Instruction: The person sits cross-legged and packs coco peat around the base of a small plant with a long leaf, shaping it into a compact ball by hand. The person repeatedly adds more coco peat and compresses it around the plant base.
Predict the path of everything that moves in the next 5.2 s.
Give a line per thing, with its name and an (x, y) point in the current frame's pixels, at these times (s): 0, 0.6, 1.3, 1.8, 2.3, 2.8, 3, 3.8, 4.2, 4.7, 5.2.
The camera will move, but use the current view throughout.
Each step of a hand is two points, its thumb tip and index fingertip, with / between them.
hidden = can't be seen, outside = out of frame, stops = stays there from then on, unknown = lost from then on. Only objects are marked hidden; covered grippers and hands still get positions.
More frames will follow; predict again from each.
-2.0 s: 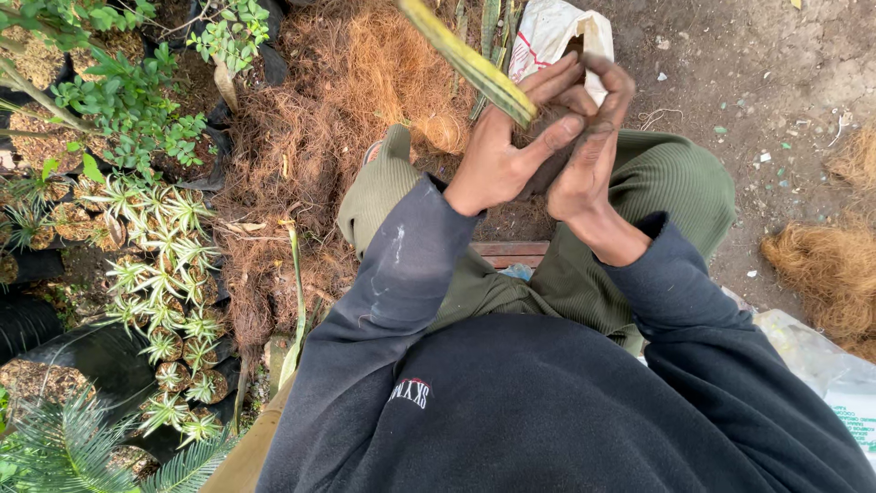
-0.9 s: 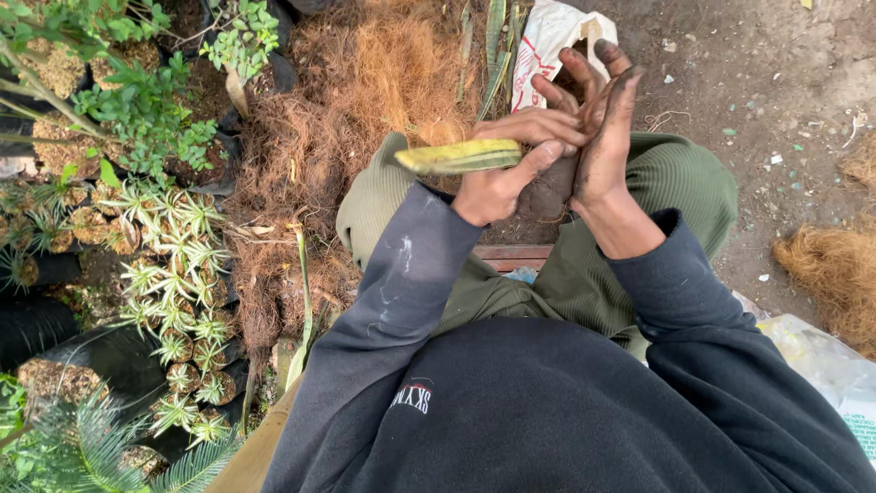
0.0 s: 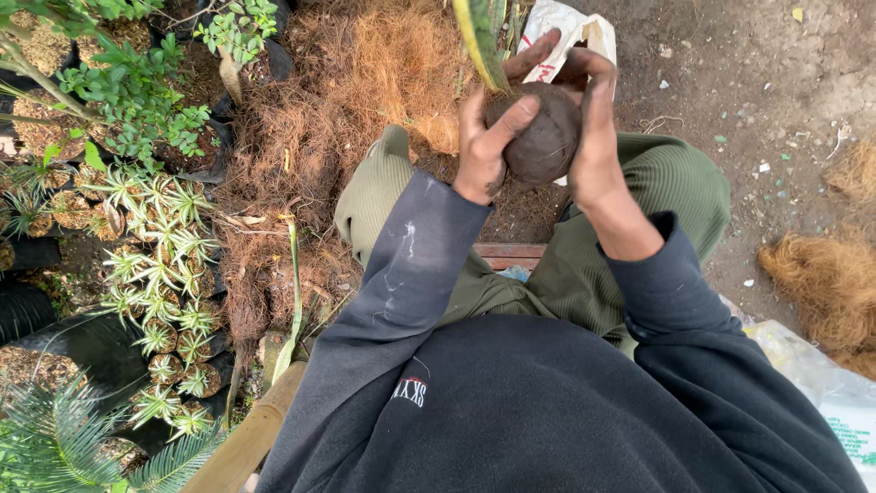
soil ball with a long snake plant leaf: (538, 133) (539, 146) (541, 146) (546, 150) (532, 155) (529, 152) (531, 154) (543, 129) (553, 132) (549, 134) (544, 149)
left hand: (531, 105)/(542, 48) (527, 111)/(549, 86) (515, 113)/(471, 40) (475, 132)/(499, 43) (480, 80)/(533, 58) (476, 73)/(532, 57) (472, 74)/(535, 60) (422, 76)/(459, 33) (485, 52)/(499, 1) (463, 96)/(511, 52) (475, 90)/(516, 39)
right hand: (604, 89)/(572, 56) (591, 120)/(562, 46) (576, 134)/(565, 61) (587, 140)/(586, 71) (539, 172)/(559, 105) (539, 169)/(575, 80) (547, 162)/(570, 77) (550, 144)/(542, 64) (605, 116)/(538, 77) (577, 119)/(548, 69) (584, 136)/(535, 58)

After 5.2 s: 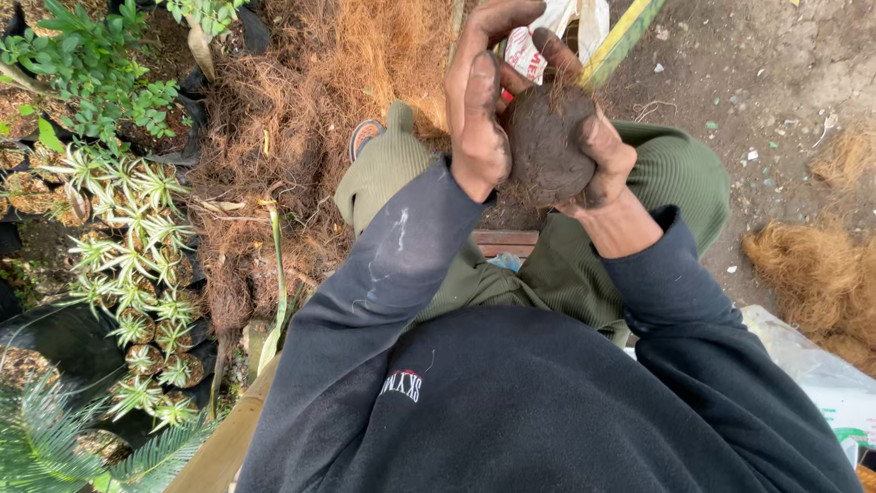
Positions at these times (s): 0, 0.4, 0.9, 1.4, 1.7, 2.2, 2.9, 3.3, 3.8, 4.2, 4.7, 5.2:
soil ball with a long snake plant leaf: (552, 141) (553, 128) (551, 128) (559, 128) (560, 121) (545, 131) (556, 111) (541, 116) (552, 99) (537, 136) (532, 137) (549, 151)
left hand: (479, 76)/(522, 18) (470, 32)/(498, 9) (532, 24)/outside (533, 86)/(540, 50) (531, 78)/(535, 39) (539, 55)/(539, 18) (532, 111)/(533, 69) (506, 72)/(528, 24) (549, 116)/(540, 37) (516, 119)/(518, 40) (477, 63)/(494, 16) (503, 75)/(529, 25)
right hand: (598, 129)/(542, 41) (604, 104)/(542, 49) (592, 77)/(562, 35) (595, 91)/(571, 50) (598, 69)/(551, 60) (565, 93)/(531, 68) (605, 64)/(562, 57) (579, 59)/(542, 58) (587, 52)/(551, 45) (559, 70)/(521, 75) (581, 97)/(544, 72) (601, 101)/(551, 77)

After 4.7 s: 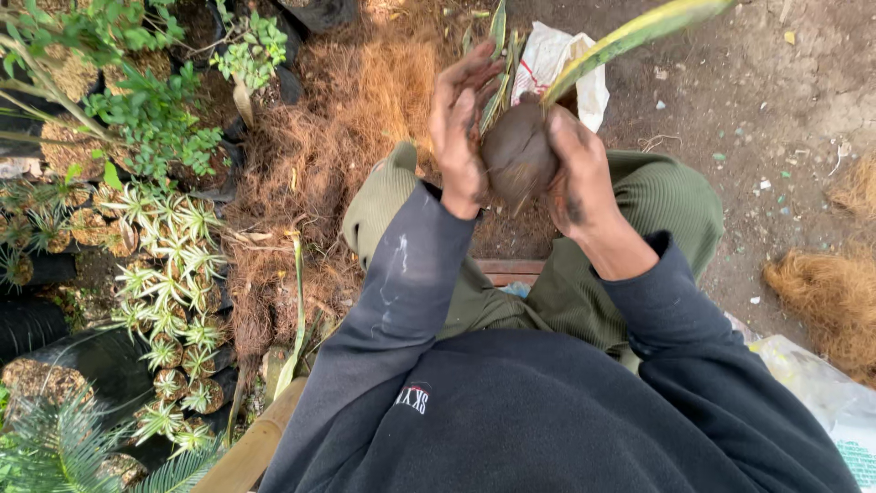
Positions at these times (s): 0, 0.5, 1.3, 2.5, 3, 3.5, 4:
soil ball with a long snake plant leaf: (520, 151) (533, 160) (537, 135) (529, 151) (530, 166) (534, 164) (537, 155)
left hand: (467, 89)/(482, 51) (488, 96)/(511, 56) (504, 121)/(507, 85) (453, 67)/(503, 59) (486, 90)/(522, 85) (454, 109)/(495, 88) (461, 115)/(496, 95)
right hand: (559, 113)/(531, 95) (573, 114)/(533, 98) (566, 113)/(564, 97) (567, 106)/(549, 95) (556, 130)/(551, 103) (553, 140)/(561, 111) (554, 150)/(583, 109)

